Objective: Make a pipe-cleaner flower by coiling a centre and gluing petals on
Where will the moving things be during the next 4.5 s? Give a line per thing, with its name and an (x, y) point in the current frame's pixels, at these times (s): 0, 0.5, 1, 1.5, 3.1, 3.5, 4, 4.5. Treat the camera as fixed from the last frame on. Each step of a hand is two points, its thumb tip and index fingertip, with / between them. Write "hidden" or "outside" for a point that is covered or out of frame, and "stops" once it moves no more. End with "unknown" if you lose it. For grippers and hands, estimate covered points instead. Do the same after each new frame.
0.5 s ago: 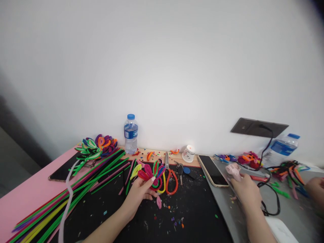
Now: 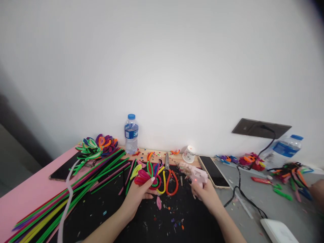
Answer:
multicoloured pipe-cleaner flower: (147, 176) (148, 177) (148, 177) (149, 177) (146, 176) (144, 174) (144, 174) (159, 194)
pale pink glue gun: (196, 175) (178, 187) (178, 187) (178, 187) (210, 166) (235, 174) (239, 178) (241, 182)
left hand: (156, 177)/(153, 180) (156, 178)/(152, 181) (157, 179)/(153, 182) (157, 178)/(153, 181) (155, 176)/(152, 181) (152, 174)/(150, 178) (151, 175)/(148, 187) (165, 202)/(157, 201)
right hand: (189, 181)/(188, 178) (175, 194)/(171, 189) (175, 195)/(170, 189) (175, 195)/(171, 190) (206, 173)/(205, 167) (235, 179)/(239, 177) (238, 177)/(243, 176) (175, 162)/(167, 161)

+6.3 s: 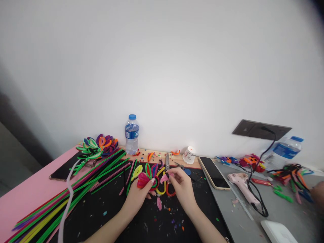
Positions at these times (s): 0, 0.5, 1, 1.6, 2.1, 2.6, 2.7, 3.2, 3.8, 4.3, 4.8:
multicoloured pipe-cleaner flower: (149, 178) (149, 178) (151, 178) (152, 180) (152, 180) (151, 180) (151, 180) (151, 179) (151, 179) (142, 174) (130, 168)
pink pipe-cleaner petal: (164, 178) (164, 179) (163, 181) (162, 182) (164, 183) (164, 184) (164, 184) (162, 181) (164, 180) (156, 168) (141, 159)
left hand: (155, 178)/(152, 183) (155, 176)/(153, 182) (157, 178)/(155, 186) (159, 181)/(156, 186) (161, 185)/(157, 188) (161, 184)/(157, 190) (160, 184)/(157, 190) (160, 183)/(156, 190) (161, 185)/(156, 190) (152, 175)/(150, 183) (137, 168)/(138, 166)
right hand: (170, 176)/(168, 174) (168, 177)/(168, 176) (167, 177)/(169, 183) (168, 179)/(170, 187) (167, 181)/(170, 191) (166, 182)/(170, 192) (166, 182)/(170, 192) (167, 179)/(166, 184) (169, 173)/(168, 181) (167, 168)/(162, 167) unknown

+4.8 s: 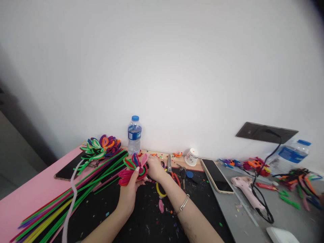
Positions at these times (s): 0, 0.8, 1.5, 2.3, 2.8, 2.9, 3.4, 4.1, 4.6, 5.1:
multicoloured pipe-cleaner flower: (132, 169) (147, 176) (150, 179) (152, 180) stops
pink pipe-cleaner petal: (143, 160) (158, 169) (162, 173) (164, 176) stops
yellow pipe-cleaner petal: hidden (170, 181) (168, 183) (167, 185) (167, 187) (167, 187) (168, 186) (167, 188) (166, 188) (171, 188)
left hand: (140, 169)/(140, 168) (155, 178)/(152, 177) (159, 183)/(156, 180) (159, 184)/(157, 177) (159, 184)/(157, 178) (159, 184)/(157, 178) (159, 185)/(157, 180) (159, 186)/(157, 179) (161, 187)/(158, 180) (161, 186)/(158, 183)

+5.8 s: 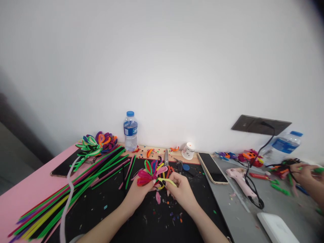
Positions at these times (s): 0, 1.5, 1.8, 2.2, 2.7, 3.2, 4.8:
pale pink glue gun: (239, 178) hidden hidden (217, 162) (179, 179) (179, 179) (184, 175)
yellow pipe-cleaner petal: (168, 181) (187, 189) stops

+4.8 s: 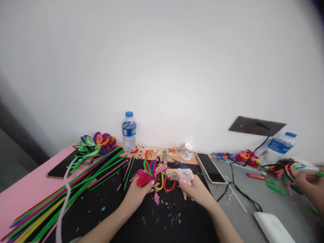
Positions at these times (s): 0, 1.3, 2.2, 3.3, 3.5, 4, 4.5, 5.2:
multicoloured pipe-cleaner flower: (149, 173) (146, 172) (152, 175) (154, 178) (154, 179) (155, 180) stops
pale pink glue gun: (183, 175) (233, 172) (235, 177) stops
pink pipe-cleaner petal: (160, 169) (158, 166) (164, 171) (166, 175) (166, 175) (167, 177) stops
yellow pipe-cleaner petal: (184, 195) (184, 195) (175, 187) (169, 187) stops
left hand: (156, 180)/(152, 178) (155, 178)/(153, 178) (159, 183)/(157, 182) (161, 187)/(158, 179) (162, 188)/(158, 177) (162, 188)/(159, 180) stops
right hand: (181, 184)/(182, 188) (231, 174)/(234, 175) (176, 182)/(177, 181) (170, 183)/(176, 186) (169, 184)/(177, 187) (169, 185)/(177, 189) stops

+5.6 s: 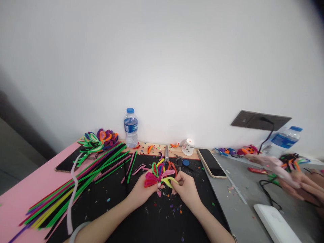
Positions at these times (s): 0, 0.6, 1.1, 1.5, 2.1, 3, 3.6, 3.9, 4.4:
right hand: (169, 180)/(177, 184) (170, 180)/(177, 185) (169, 180)/(176, 185) (169, 180)/(177, 185) (171, 176)/(172, 176) (171, 177)/(173, 182) (172, 183)/(167, 179) stops

